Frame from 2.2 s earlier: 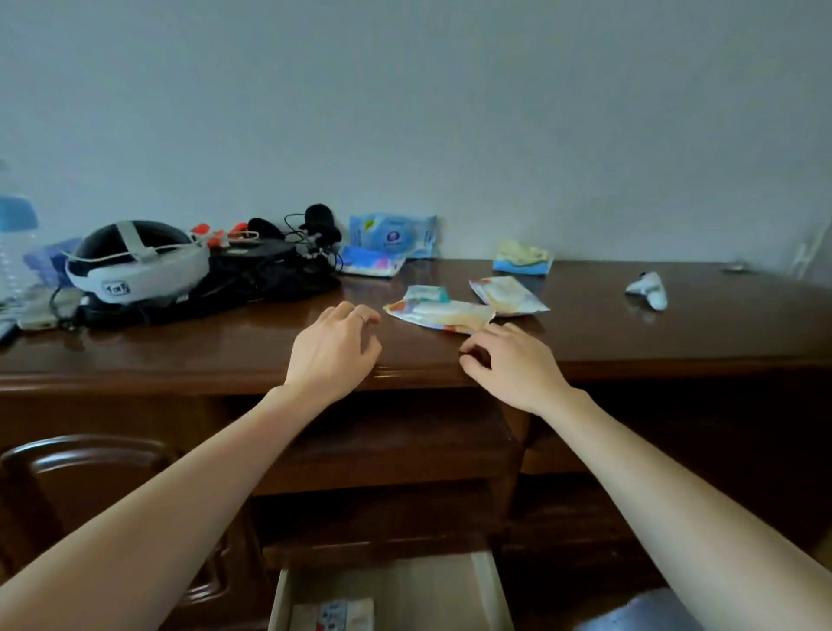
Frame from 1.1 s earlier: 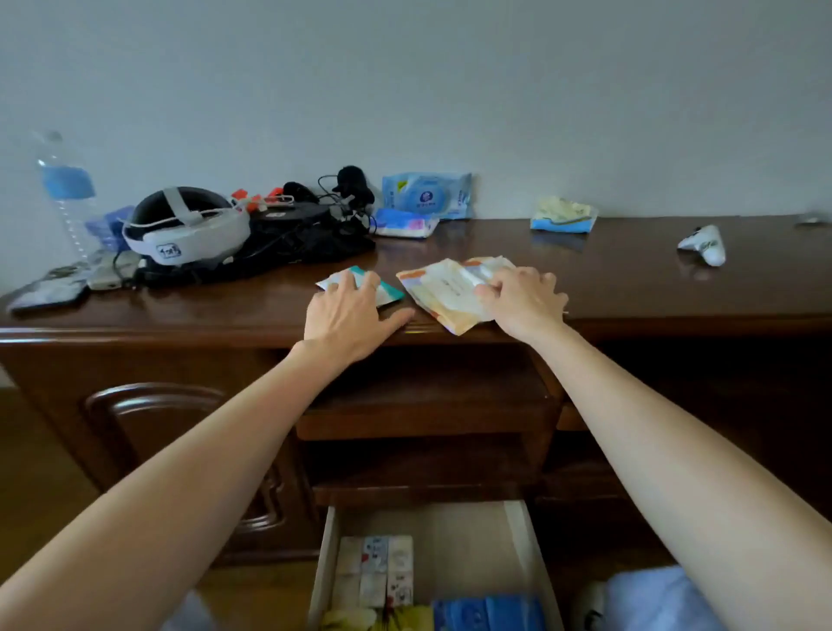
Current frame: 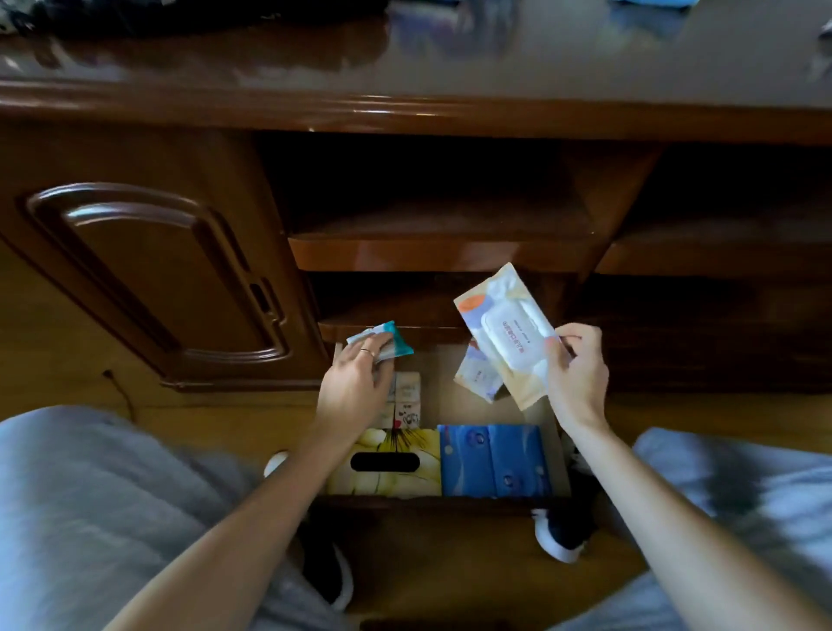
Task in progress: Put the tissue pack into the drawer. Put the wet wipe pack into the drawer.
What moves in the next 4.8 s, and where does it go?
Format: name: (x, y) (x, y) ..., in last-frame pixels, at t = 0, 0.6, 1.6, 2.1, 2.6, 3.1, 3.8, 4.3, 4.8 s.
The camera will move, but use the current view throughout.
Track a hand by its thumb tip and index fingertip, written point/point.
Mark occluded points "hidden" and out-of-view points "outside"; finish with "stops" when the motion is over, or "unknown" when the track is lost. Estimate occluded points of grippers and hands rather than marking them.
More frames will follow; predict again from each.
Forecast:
small teal and white wipe pack: (381, 342) (379, 375) (358, 377) (375, 384) (387, 382) (411, 377) (480, 405) (488, 398) (488, 398)
white and orange wet wipe pack: (510, 334) (477, 380) (498, 426) (469, 394) (472, 400) (464, 384) stops
left hand: (385, 362)/(385, 336) (384, 391)/(386, 373) (361, 389)/(361, 372) (379, 398)/(381, 383) (391, 397)/(393, 380) (386, 400)/(371, 346) (383, 394)/(380, 369) (406, 378)/(403, 370) outside
right hand: (553, 338)/(563, 333) (509, 353)/(519, 352) (496, 387)/(515, 413) (450, 383)/(475, 383) (459, 408)/(464, 382) (421, 387)/(418, 376) (491, 405)/(479, 372) (484, 326)/(470, 313) (572, 49)/(573, 35)

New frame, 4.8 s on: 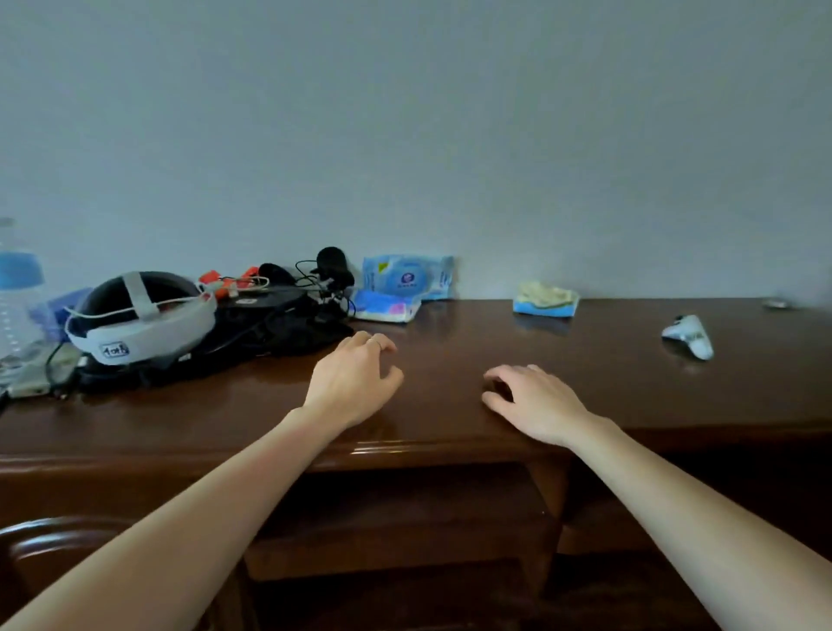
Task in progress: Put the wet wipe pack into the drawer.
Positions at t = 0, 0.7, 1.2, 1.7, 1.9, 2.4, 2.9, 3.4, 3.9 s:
blue and pink tissue pack: (385, 307) (405, 301) (425, 318) (374, 408) (371, 418) outside outside outside outside
pale yellow and blue tissue pack: (546, 301) (539, 300) (502, 318) (486, 396) (464, 413) outside outside outside hidden
left hand: (396, 367)/(394, 350) (426, 311)/(417, 311) (447, 339)/(442, 345) (429, 431)/(412, 407) (393, 476)/(380, 384) outside outside outside outside
right hand: (483, 391)/(483, 375) (516, 313)/(529, 304) (495, 333)/(490, 339) (477, 422)/(493, 382) (469, 443)/(480, 397) outside outside outside outside

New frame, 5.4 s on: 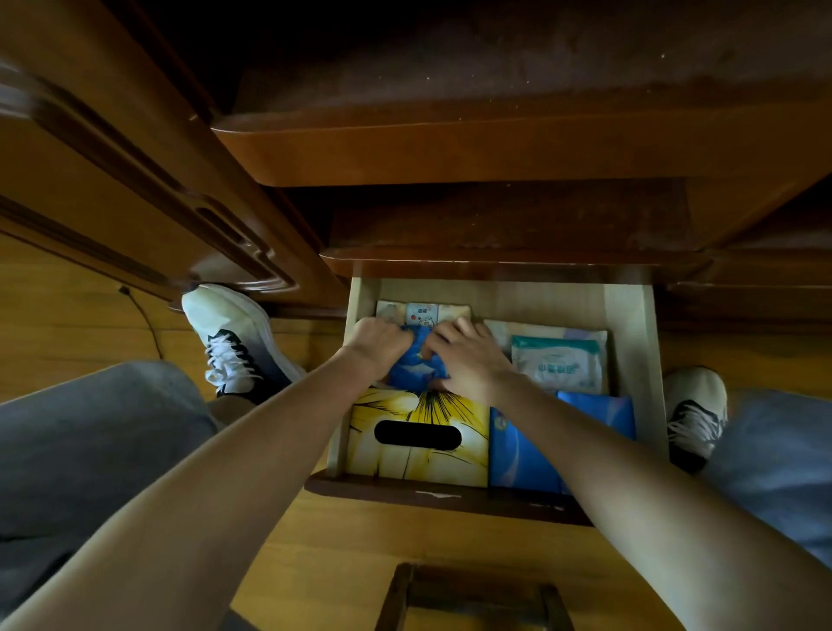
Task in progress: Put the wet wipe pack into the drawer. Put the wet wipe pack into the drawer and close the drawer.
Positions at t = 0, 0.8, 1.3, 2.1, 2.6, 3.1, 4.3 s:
right hand: (427, 385)/(425, 354) (439, 372)/(425, 362) (448, 364)/(430, 354) unknown

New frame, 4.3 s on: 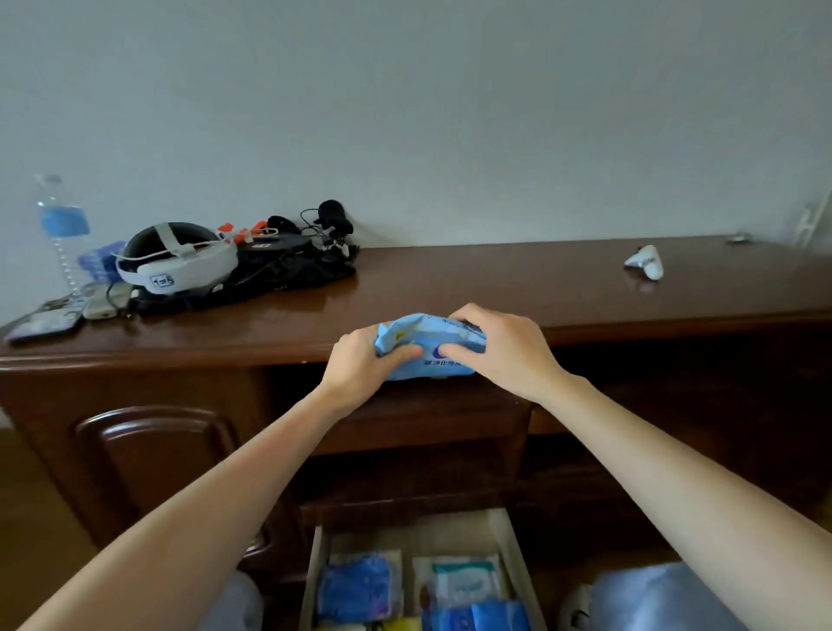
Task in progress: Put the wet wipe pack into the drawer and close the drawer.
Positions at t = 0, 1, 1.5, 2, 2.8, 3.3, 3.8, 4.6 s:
small teal and white wipe pack: (465, 583) (465, 583) (465, 583) (462, 573) (478, 565) (448, 560) (457, 556) (462, 569)
white and orange wet wipe pack: (445, 576) (445, 576) (445, 576) (448, 577) (459, 559) (436, 568) (452, 571) (453, 581)
large light blue wet wipe pack: (430, 346) (419, 557) (382, 550) (347, 556) (430, 582) (412, 543) (420, 543) (429, 538)
left hand: (421, 345)/(409, 345) (399, 572)/(393, 573) (362, 557)/(356, 554) (326, 567)/(323, 560) (434, 614)/(428, 593) (372, 575)/(370, 567) (370, 580)/(370, 571) (430, 576)/(417, 542)
right hand: (440, 344)/(451, 328) (450, 564)/(456, 566) (447, 571)/(459, 539) (459, 586)/(453, 563) (462, 541)/(461, 550) (440, 571)/(427, 535) (447, 562)/(438, 544) (444, 573)/(443, 546)

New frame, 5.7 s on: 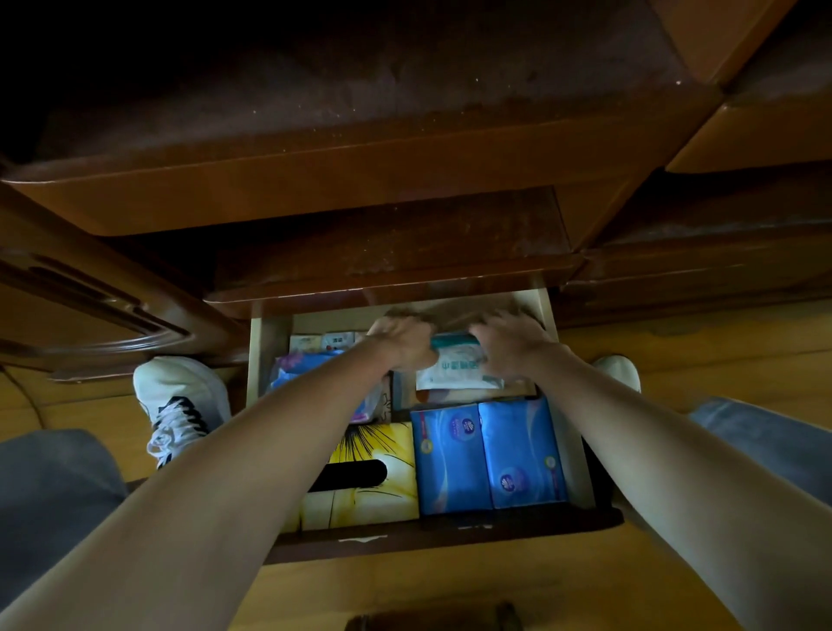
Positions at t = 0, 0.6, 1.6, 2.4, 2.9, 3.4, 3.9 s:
small teal and white wipe pack: (458, 363) (460, 373) (444, 321) (444, 321) (444, 321) hidden hidden
white and orange wet wipe pack: (468, 385) hidden (465, 322) (465, 322) (465, 322) hidden hidden
wooden drawer: (413, 419) (413, 419) (413, 419) (407, 354) (402, 352) (405, 325) (404, 319)
left hand: (432, 348)/(429, 338) (465, 393)/(449, 344) (354, 620)/(355, 522) (304, 454)/(326, 427) (273, 433)/(265, 442) (280, 395)/(258, 401) (346, 368)/(264, 371)
right hand: (474, 367)/(468, 332) (474, 389)/(464, 337) (482, 557)/(481, 518) (477, 433)/(471, 412) (505, 416)/(557, 409) (515, 381)/(520, 371) (445, 358)/(544, 341)

